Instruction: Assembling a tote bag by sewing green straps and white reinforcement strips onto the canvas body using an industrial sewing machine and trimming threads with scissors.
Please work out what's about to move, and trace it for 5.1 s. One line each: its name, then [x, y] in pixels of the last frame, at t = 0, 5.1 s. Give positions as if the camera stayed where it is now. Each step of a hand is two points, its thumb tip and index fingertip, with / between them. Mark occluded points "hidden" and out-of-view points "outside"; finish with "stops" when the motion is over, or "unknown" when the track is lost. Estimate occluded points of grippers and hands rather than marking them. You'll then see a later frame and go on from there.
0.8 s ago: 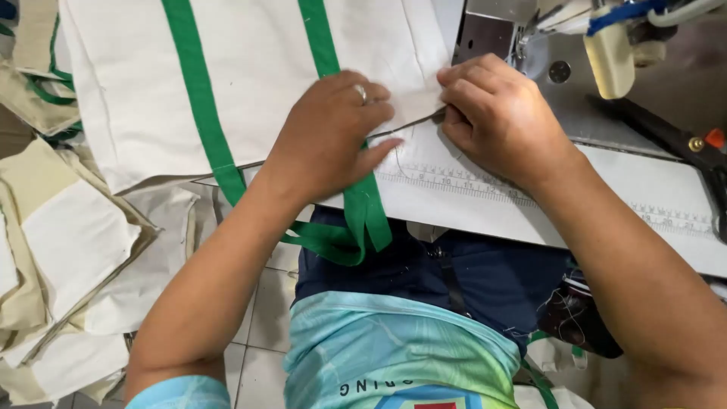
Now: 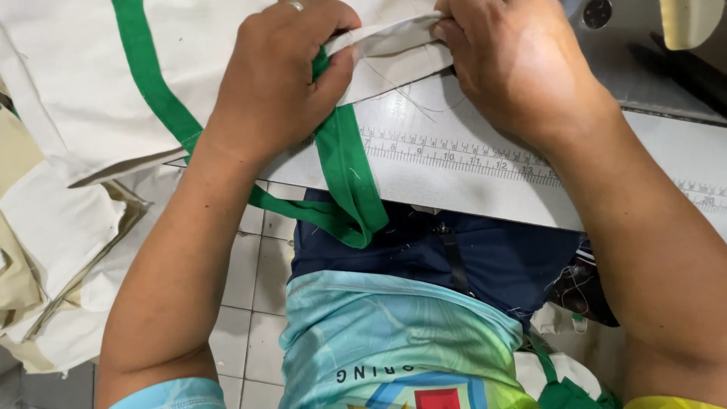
white canvas tote bag with green straps: [210, 68] [190, 72]
left hand: [350, 48]/[353, 40] [359, 75]/outside
right hand: [446, 20]/[457, 33] [478, 69]/[450, 35]

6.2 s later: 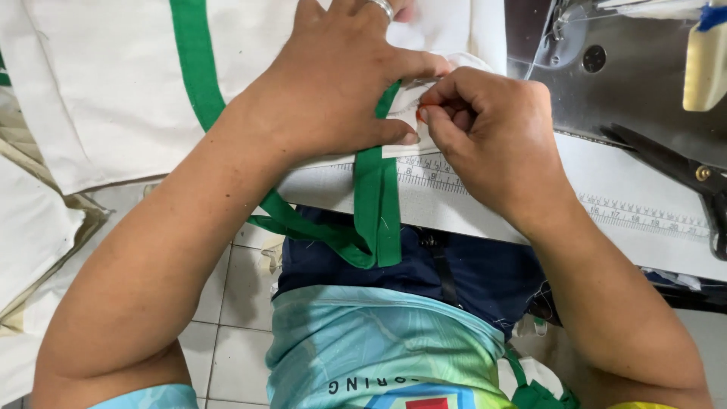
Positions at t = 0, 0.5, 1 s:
white canvas tote bag with green straps: [244, 68] [251, 67] [276, 86]
orange tailor's chalk: [421, 114] [502, 113] hidden
left hand: [410, 131]/[443, 71] [413, 135]/[447, 67] [422, 106]/[442, 81]
right hand: [433, 110]/[429, 121] [502, 109]/[509, 94] [526, 144]/[490, 124]

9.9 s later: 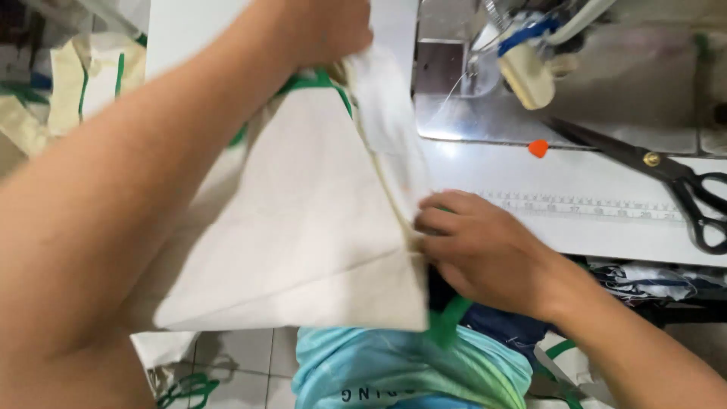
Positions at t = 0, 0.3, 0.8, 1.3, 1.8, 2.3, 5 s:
white canvas tote bag with green straps: [301, 216] [283, 253] [262, 233] [263, 254] [312, 221] [375, 257] [399, 246]
left hand: [344, 35]/[343, 42] [332, 85]/[330, 86] [174, 172]/[211, 156] [315, 113]/[286, 70] [400, 91]/[395, 26] [374, 203]/[401, 130] [415, 197]/[413, 215]
right hand: [434, 245]/[434, 255] [507, 208]/[499, 178] [391, 238]/[375, 215] [392, 265]/[384, 254] [459, 246]/[455, 198] [498, 211]/[466, 179] unknown

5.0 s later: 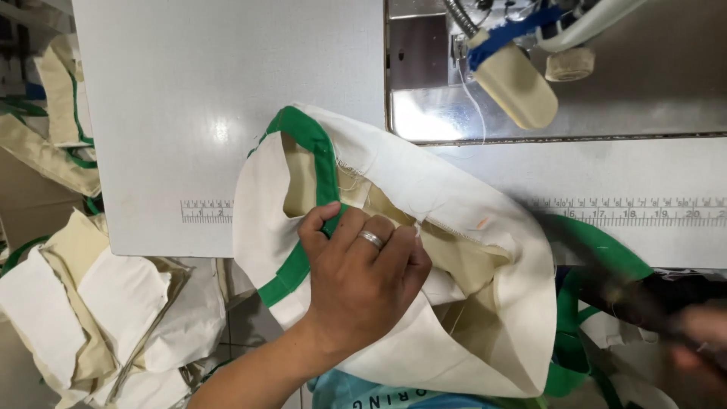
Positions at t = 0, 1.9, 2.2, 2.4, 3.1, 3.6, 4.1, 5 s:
white canvas tote bag with green straps: [398, 261] [397, 261] [397, 261] [397, 267] [371, 278] [356, 252] [378, 246] [374, 248]
black tailor's scissors: hidden [658, 176] [678, 89] stops

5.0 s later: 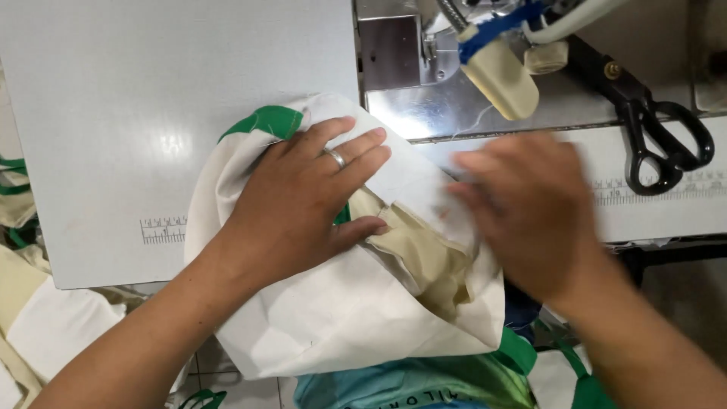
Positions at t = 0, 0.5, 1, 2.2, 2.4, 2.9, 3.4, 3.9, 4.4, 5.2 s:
white canvas tote bag with green straps: [352, 250] [352, 252] [351, 256] [349, 244] [348, 243] [344, 248] [345, 236] [343, 240] [348, 257] [330, 238]
left hand: [383, 226]/[382, 156] [382, 227]/[380, 128] [381, 227]/[377, 161] [405, 182]/[371, 185] [405, 179]/[378, 184] [409, 171]/[384, 180] [387, 161]/[348, 165] [367, 142]/[360, 171] [370, 171]/[371, 186] [420, 180]/[412, 116]
right hand: [475, 167]/[478, 164] [572, 108]/[570, 117] unknown

